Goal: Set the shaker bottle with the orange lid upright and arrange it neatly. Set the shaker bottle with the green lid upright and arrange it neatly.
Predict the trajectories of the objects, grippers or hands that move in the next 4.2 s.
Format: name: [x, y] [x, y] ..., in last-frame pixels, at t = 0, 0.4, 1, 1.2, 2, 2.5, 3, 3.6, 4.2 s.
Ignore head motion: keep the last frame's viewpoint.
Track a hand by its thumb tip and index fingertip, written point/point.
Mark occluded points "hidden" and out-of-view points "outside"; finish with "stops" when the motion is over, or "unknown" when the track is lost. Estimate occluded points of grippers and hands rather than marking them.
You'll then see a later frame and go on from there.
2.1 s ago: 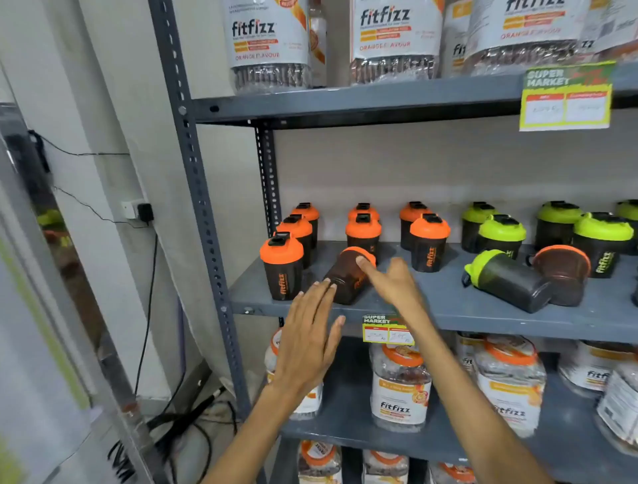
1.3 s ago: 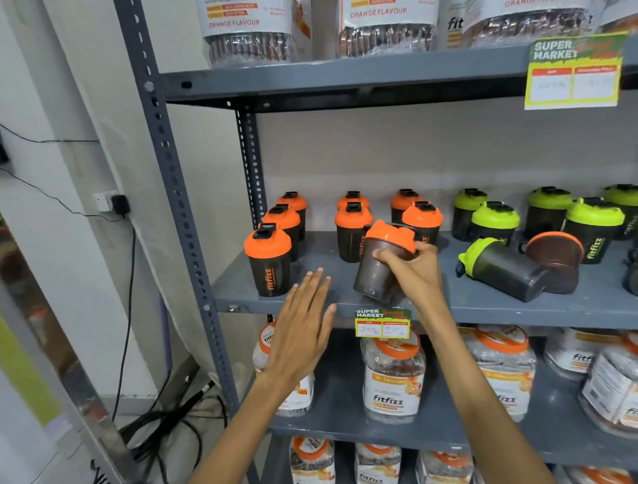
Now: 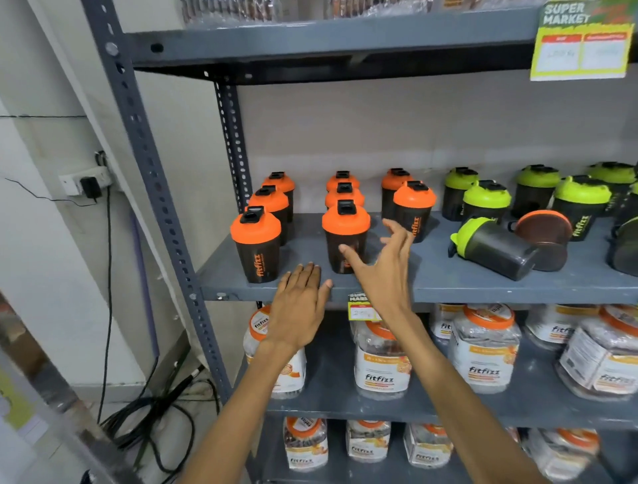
dark shaker bottle with green lid: [494, 248] [494, 248] [496, 249] [493, 251] [491, 231] stops
dark shaker bottle with orange lid: [544, 239] [544, 239] [544, 239] [544, 239] [544, 239] [544, 239] [548, 243] [472, 239] [426, 233]
left hand: [326, 281]/[318, 266] [414, 278]/[402, 257] [449, 272]/[428, 260] [450, 275]/[428, 261] [448, 276]/[428, 261] [445, 275]/[428, 261] [445, 276]/[426, 261] [407, 278]/[392, 259] [407, 282]/[389, 267]
right hand: [343, 247]/[383, 221] [454, 248]/[463, 228] [473, 231]/[493, 229] [471, 237]/[489, 233] [476, 223]/[521, 205] [562, 198]/[593, 217] [551, 223]/[567, 237] [449, 245]/[502, 218] [398, 246]/[454, 224]

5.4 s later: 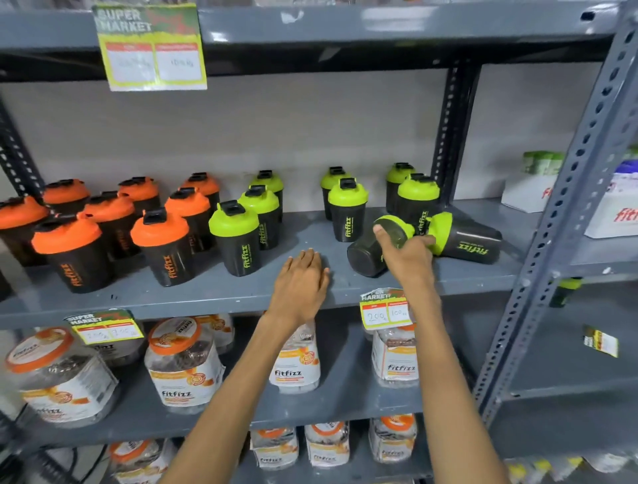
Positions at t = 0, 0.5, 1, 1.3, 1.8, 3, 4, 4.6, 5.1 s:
dark shaker bottle with green lid: [379, 245] [382, 251] [359, 234] [358, 232] [357, 235] [357, 235] [357, 230] [360, 233] [362, 235]
dark shaker bottle with green lid: [463, 239] [463, 239] [463, 239] [463, 239] [452, 230] [434, 229] [431, 226] [437, 229] [440, 230]
left hand: [325, 269]/[316, 254] [322, 271]/[318, 267] [322, 273]/[316, 260] [322, 274]/[317, 257] [333, 273]/[322, 254] [344, 275]/[332, 259] [384, 243]/[339, 230] [388, 247]/[342, 233] [390, 248]/[343, 233]
right hand: [375, 225]/[414, 241] [374, 238]/[405, 241] [338, 251]/[380, 216] [334, 251]/[378, 213] [453, 244]/[457, 196] [421, 235]/[466, 215] [420, 252]/[464, 229] [427, 254]/[470, 231] [428, 254]/[471, 232]

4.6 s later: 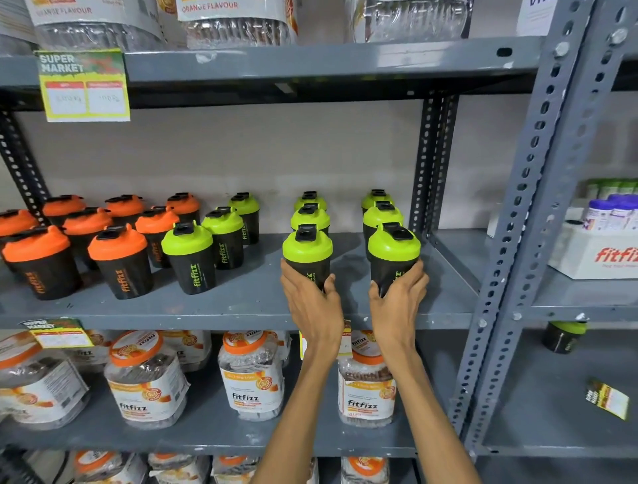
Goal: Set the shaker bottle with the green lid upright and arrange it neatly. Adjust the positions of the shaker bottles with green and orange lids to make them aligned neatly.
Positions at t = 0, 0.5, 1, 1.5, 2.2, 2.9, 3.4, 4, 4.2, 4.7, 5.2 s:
left hand: [331, 274]/[285, 258] [332, 275]/[285, 257] [332, 275]/[283, 258] [294, 313]/[277, 292] [143, 266]/[81, 267] [143, 274]/[99, 261] [134, 280]/[93, 264] [133, 281]/[90, 265] [132, 282]/[93, 265] [0, 308]/outside outside
right hand: [374, 284]/[420, 262] [375, 284]/[421, 263] [374, 283]/[422, 262] [330, 324]/[352, 299] [172, 281]/[221, 249] [173, 280]/[214, 254] [173, 288]/[214, 263] [173, 289]/[217, 263] [168, 294]/[219, 264] [57, 320]/[74, 293] outside/[51, 257]

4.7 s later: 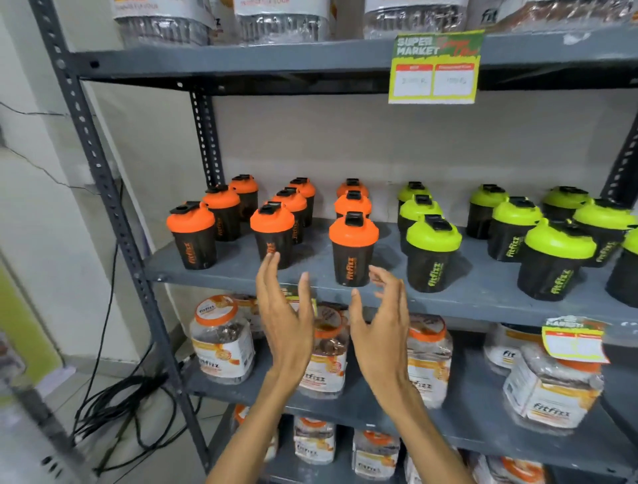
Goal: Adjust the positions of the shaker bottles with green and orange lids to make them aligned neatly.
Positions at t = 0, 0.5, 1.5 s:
left hand: [302, 274]/[274, 252] [210, 249]/[159, 240] [210, 255]/[172, 237]
right hand: [357, 291]/[371, 267] [255, 257]/[299, 232] [254, 258]/[290, 238]

